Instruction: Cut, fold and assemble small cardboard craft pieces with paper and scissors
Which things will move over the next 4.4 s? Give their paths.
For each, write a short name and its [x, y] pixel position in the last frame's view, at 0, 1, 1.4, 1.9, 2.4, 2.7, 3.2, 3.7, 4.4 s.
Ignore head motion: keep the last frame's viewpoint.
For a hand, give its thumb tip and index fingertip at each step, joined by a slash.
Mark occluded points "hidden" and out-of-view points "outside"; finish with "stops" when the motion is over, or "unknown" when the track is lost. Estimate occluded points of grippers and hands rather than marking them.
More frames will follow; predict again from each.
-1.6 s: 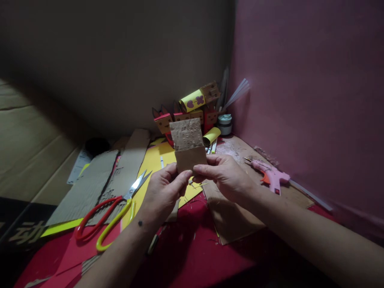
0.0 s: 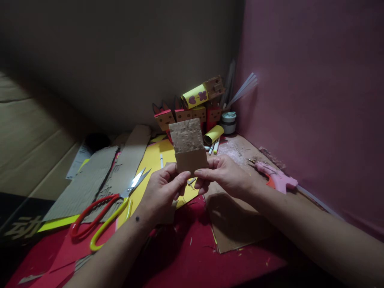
small brown cardboard strip with black print: [190, 149] [214, 164] [208, 175] [206, 177] [188, 175] [187, 171] [192, 168] [191, 168] [191, 172]
left hand: [193, 174]/[190, 180] [189, 167]/[187, 166] [191, 173]/[190, 165] [198, 179]/[198, 176] [190, 171]/[192, 161] [189, 167]/[189, 156] [193, 172]/[188, 163] [196, 177]/[191, 168] [198, 178]/[187, 165]
right hand: [193, 175]/[193, 180] [205, 171]/[210, 169] [201, 180]/[205, 183] [198, 180]/[198, 187] [204, 165]/[204, 153] [200, 175]/[204, 164] [201, 173]/[200, 160] [198, 179]/[198, 164] [197, 178]/[198, 166]

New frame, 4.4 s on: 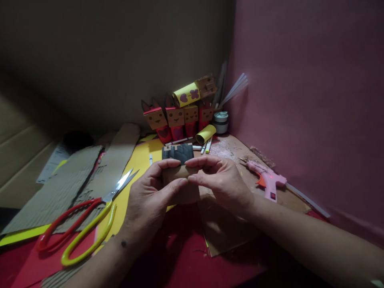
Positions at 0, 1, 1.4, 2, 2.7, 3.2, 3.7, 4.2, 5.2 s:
small brown cardboard strip with black print: [181, 171] [180, 175] [179, 176] [183, 174] [182, 176] [180, 177] [182, 174] [182, 176] [180, 155]
left hand: [188, 178]/[177, 164] [186, 177]/[179, 167] [186, 175]/[182, 168] [184, 175]/[181, 164] [182, 177]/[188, 175] [181, 175]/[186, 176] [179, 171]/[177, 163] [176, 175]/[180, 179] [181, 169]/[178, 168]
right hand: [187, 178]/[188, 165] [187, 178]/[183, 170] [187, 177]/[183, 170] [189, 172]/[188, 167] [188, 174]/[186, 172] [187, 173]/[186, 173] [191, 167]/[191, 165] [189, 170]/[188, 169] [191, 167]/[200, 160]

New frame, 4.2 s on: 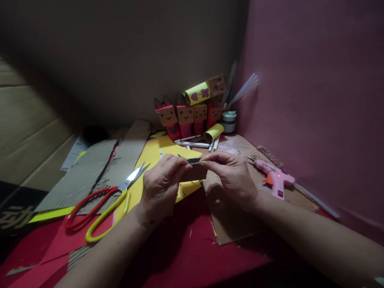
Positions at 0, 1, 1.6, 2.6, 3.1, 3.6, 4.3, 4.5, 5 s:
small brown cardboard strip with black print: [194, 168] [193, 148] [192, 167] [194, 169] [193, 154] [192, 154] [191, 153] [190, 152] [188, 152]
left hand: [188, 166]/[192, 170] [193, 161]/[190, 161] [191, 160]/[191, 155] [192, 166]/[190, 161] [193, 165]/[189, 174] [196, 167]/[186, 183] [199, 168]/[191, 176] [198, 168]/[189, 174] [198, 168]/[193, 173]
right hand: [200, 162]/[200, 162] [203, 160]/[212, 154] [198, 169]/[192, 149] [195, 165]/[189, 159] [197, 162]/[193, 164] [199, 162]/[199, 172] [198, 165]/[201, 167] [197, 164]/[200, 165] [196, 166]/[198, 184]

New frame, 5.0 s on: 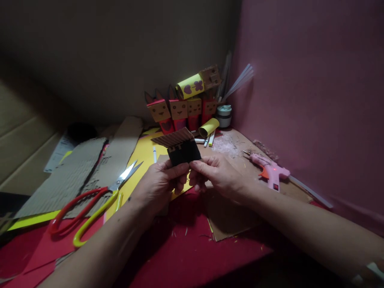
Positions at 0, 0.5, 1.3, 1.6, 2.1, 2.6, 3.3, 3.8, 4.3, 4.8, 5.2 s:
small brown cardboard strip with black print: [181, 148] [182, 148] [188, 148] [190, 151] [190, 149] [189, 151] [191, 170] [192, 165] [192, 168] [196, 170] [199, 170]
left hand: [192, 164]/[187, 170] [190, 163]/[187, 173] [192, 162]/[185, 176] [195, 167]/[188, 178] [191, 166]/[183, 177] [189, 162]/[185, 176] [181, 170]/[189, 162] [189, 167]/[186, 148] [191, 169]/[191, 161] [199, 176]/[196, 178] [198, 179]/[198, 181]
right hand: [190, 162]/[192, 181] [191, 162]/[195, 177] [190, 161]/[193, 166] [191, 160]/[197, 170] [190, 159]/[198, 167] [188, 166]/[193, 173] [198, 168]/[196, 165] [196, 168]/[195, 148] [193, 168]/[196, 171] [198, 155]/[203, 164] [197, 160]/[201, 164]

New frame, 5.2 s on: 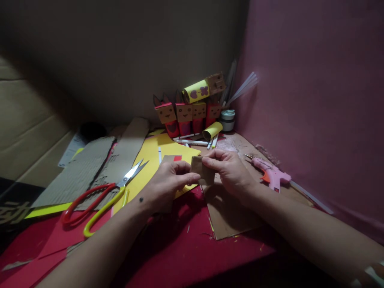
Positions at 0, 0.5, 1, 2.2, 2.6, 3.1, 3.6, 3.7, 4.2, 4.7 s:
small brown cardboard strip with black print: [203, 170] [206, 173] [200, 170] [201, 177] [205, 176] [189, 154] [194, 157] [197, 160] [197, 158] [192, 166]
left hand: [201, 178]/[201, 181] [202, 175]/[196, 186] [196, 166]/[189, 180] [184, 160]/[190, 160] [195, 182]/[200, 155] [175, 156]/[180, 159] [176, 160]/[184, 157] [177, 161]/[183, 158] [179, 161]/[185, 157] [193, 166]/[195, 158]
right hand: [201, 160]/[205, 165] [201, 159]/[202, 165] [194, 179]/[192, 167] [211, 181]/[186, 160] [217, 178]/[192, 156] [216, 149]/[190, 146] [198, 170]/[192, 151] [198, 177]/[192, 147] [198, 165]/[195, 157] [199, 161]/[199, 165]

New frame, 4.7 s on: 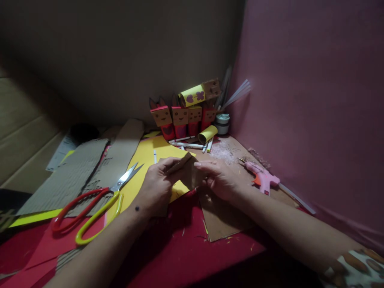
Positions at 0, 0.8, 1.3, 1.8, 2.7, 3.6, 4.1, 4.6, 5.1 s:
small brown cardboard strip with black print: [187, 170] [193, 179] [196, 174] [195, 174] [195, 169] [195, 179] [191, 172] [192, 172] [195, 175]
left hand: [188, 170]/[190, 162] [182, 174]/[196, 172] [195, 181]/[203, 168] [197, 184]/[202, 162] [192, 173]/[192, 176] [191, 172]/[189, 184] [189, 175]/[183, 184] [189, 174]/[184, 181] [189, 171]/[187, 182]
right hand: [194, 166]/[194, 170] [198, 173]/[192, 166] [202, 162]/[199, 158] [200, 164]/[199, 154] [198, 166]/[198, 162] [193, 164]/[195, 178] [192, 173]/[186, 174] [192, 175]/[186, 170] [196, 165]/[190, 168]

